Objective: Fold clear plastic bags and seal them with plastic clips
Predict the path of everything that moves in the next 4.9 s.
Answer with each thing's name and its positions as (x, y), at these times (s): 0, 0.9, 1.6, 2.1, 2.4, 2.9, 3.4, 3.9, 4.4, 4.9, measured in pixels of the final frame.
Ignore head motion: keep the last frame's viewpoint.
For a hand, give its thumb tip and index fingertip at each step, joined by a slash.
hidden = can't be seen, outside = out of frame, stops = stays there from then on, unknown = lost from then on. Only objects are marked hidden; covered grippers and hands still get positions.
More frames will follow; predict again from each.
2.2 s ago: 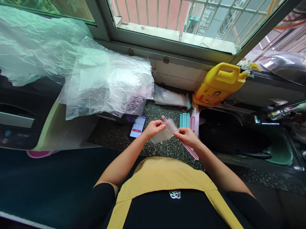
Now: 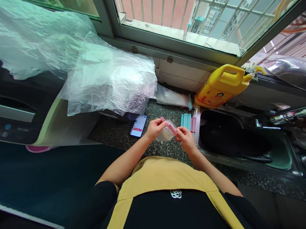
left hand: (168, 123)/(166, 125) (169, 124)/(166, 127) (167, 124)/(164, 126) (167, 125)/(166, 126) (169, 122)/(165, 124) (170, 122)/(166, 123) (170, 123)/(167, 125) (173, 126)/(169, 126) (176, 127)/(171, 128) (176, 125)/(171, 126)
right hand: (176, 129)/(177, 131) (177, 129)/(178, 133) (177, 128)/(178, 132) (178, 127)/(179, 131) (178, 128)/(179, 131) (178, 128)/(179, 131) (179, 130)/(180, 132) (169, 129)/(172, 132) (172, 131)/(175, 136) (172, 129)/(176, 134)

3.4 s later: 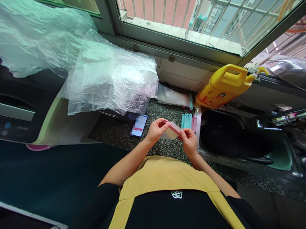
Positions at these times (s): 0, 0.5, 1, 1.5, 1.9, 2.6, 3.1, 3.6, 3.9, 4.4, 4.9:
folded clear plastic bag: (170, 132) (170, 136) (171, 137) (172, 135) (172, 135) (172, 135) (174, 132) (178, 127) (175, 130) (175, 126) (173, 123)
pink plastic sealing clip: (173, 128) (173, 127) (174, 128) (175, 126) (175, 126) (175, 125) (176, 123) (186, 113) (179, 117) (180, 115) (180, 110)
left hand: (172, 123)/(168, 125) (175, 126)/(170, 126) (177, 128)/(173, 128) (177, 126)/(172, 127) (177, 125)/(173, 126) (177, 124)/(172, 127) (176, 128)/(173, 126) (173, 134)/(165, 137) (175, 128)/(174, 121) (184, 118)/(176, 117) (179, 109)/(169, 112)
right hand: (180, 130)/(181, 132) (171, 130)/(173, 133) (174, 131)/(176, 136) (174, 129)/(177, 134) (174, 128)/(178, 134) (174, 128)/(176, 133) (178, 127)/(178, 129) (189, 117)/(187, 117) (183, 120)/(181, 120) (180, 121)/(181, 120) (175, 129)/(175, 132)

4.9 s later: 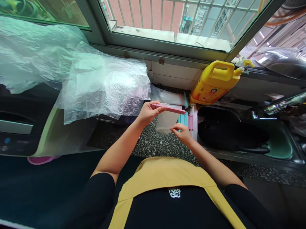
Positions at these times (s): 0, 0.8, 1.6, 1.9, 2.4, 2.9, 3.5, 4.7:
folded clear plastic bag: hidden hidden (180, 89) (184, 78) (179, 82) (175, 85) (166, 98) (166, 98)
pink plastic sealing clip: (170, 109) (172, 113) (185, 111) (195, 97) (187, 97) stops
left hand: (169, 107)/(161, 111) (171, 112)/(163, 114) (175, 125)/(174, 122) (167, 108)/(166, 109) (164, 95)/(165, 96) (163, 98)/(162, 99) (156, 123)/(151, 116) (121, 92)/(121, 91)
right hand: (171, 128)/(171, 131) (182, 119)/(181, 118) (189, 116)/(188, 117) (194, 103)/(194, 104) (185, 101)/(186, 102) (181, 103)/(183, 103) (185, 105)/(185, 104) (146, 90)/(149, 92)

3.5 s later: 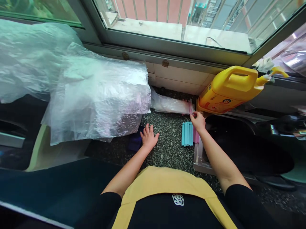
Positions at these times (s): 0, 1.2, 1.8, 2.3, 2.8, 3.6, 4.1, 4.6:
pink plastic sealing clip: (191, 108) (193, 119) stops
clear plastic bag: hidden (122, 99) (131, 99) (168, 118) (204, 147) (207, 153) (208, 146) (210, 144)
left hand: (157, 132)/(152, 125) (116, 108)/(116, 106) (129, 108)/(126, 100) (160, 125)/(159, 124) (200, 152)/(192, 154) (174, 150)/(170, 143) (163, 145)/(162, 143) (174, 139)/(172, 139)
right hand: (190, 114)/(191, 113) (146, 101)/(149, 104) (152, 95)/(158, 96) (206, 122)/(206, 121) (281, 159)/(262, 147) (245, 141)/(241, 140) (242, 116)/(239, 120) (245, 113)/(240, 115)

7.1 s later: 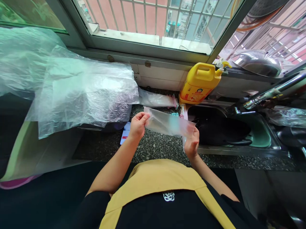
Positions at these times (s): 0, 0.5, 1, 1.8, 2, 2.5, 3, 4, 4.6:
clear plastic bag: (168, 123) (160, 128) (161, 138) (152, 140) (153, 138) (166, 129) (164, 125) (180, 131) (171, 130)
left hand: (151, 113)/(148, 117) (143, 121)/(141, 117) (165, 124)/(164, 128) (139, 120)/(135, 122) (135, 122)/(131, 125) (148, 128)/(144, 131) (150, 130)/(149, 132) (165, 128)/(164, 122) (165, 114)/(163, 115)
right hand: (193, 141)/(189, 125) (175, 130)/(174, 133) (173, 130)/(174, 133) (168, 134)/(170, 134) (174, 131)/(176, 132) (183, 125)/(186, 129) (178, 127)/(178, 131) (196, 122)/(198, 125) (173, 147)/(175, 147)

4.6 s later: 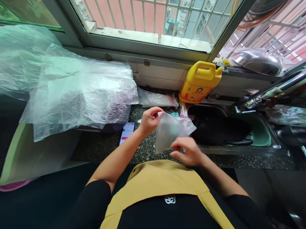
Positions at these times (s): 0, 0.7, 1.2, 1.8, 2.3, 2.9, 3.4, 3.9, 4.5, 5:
clear plastic bag: (172, 130) (163, 132) (161, 140) (166, 127) (171, 135) (176, 129) (165, 127) (152, 129) (155, 125) (147, 126)
left hand: (166, 114)/(164, 115) (154, 142)/(155, 140) (160, 127)/(161, 129) (138, 117)/(153, 121) (145, 128)/(143, 126) (157, 125)/(162, 123) (161, 123)/(160, 124) (157, 122)/(153, 123) (151, 119)/(148, 122) (146, 118)/(141, 121)
right hand: (174, 148)/(175, 148) (171, 120)/(174, 123) (172, 124)/(171, 118) (178, 117)/(181, 121) (175, 124)/(179, 127) (185, 122)/(188, 126) (177, 122)/(178, 111) (158, 120)/(161, 122) (168, 121)/(168, 117) (165, 119)/(168, 119)

